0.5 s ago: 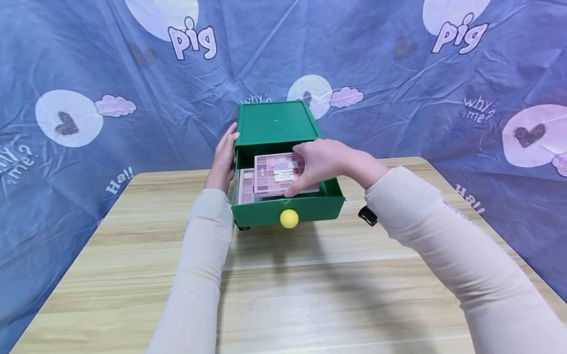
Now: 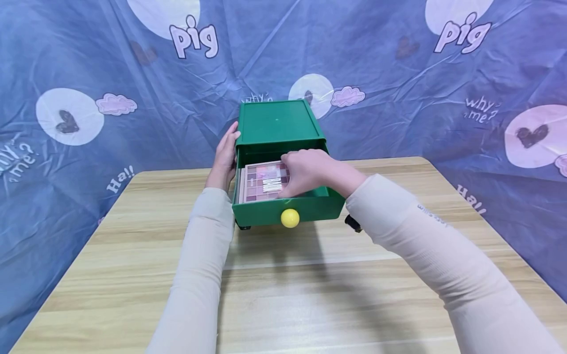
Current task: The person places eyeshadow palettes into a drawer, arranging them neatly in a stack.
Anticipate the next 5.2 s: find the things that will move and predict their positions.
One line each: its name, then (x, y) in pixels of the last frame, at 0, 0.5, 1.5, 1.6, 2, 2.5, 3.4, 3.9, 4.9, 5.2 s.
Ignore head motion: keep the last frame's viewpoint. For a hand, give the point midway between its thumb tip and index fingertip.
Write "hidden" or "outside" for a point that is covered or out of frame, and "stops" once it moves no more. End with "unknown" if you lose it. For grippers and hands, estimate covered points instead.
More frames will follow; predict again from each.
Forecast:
pink eyeshadow palette: (273, 181) (266, 183) (268, 184) (268, 184) (268, 184) (268, 184) (268, 184) (268, 184) (268, 167) (268, 159)
green drawer with yellow knob: (290, 200) (290, 200) (290, 200) (290, 200) (290, 200) (290, 200) (290, 200) (291, 200) (287, 181) (288, 172)
right hand: (285, 183) (280, 183) (286, 173) (289, 172) (303, 177) (317, 202) (293, 234) (291, 224) (289, 202) (288, 191)

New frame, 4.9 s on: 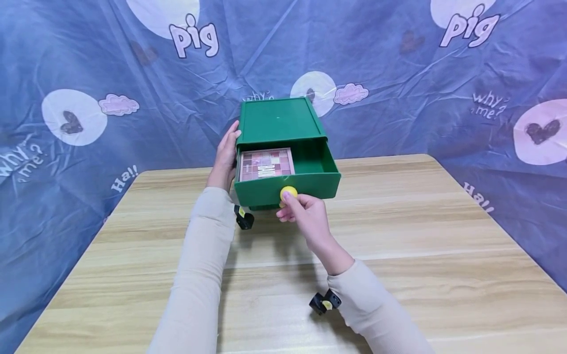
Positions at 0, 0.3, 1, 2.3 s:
pink eyeshadow palette: (267, 165) (266, 157) (265, 147) hidden
green drawer with yellow knob: (287, 179) (287, 170) (284, 157) (284, 153)
right hand: (288, 200) (287, 189) (285, 172) (284, 162)

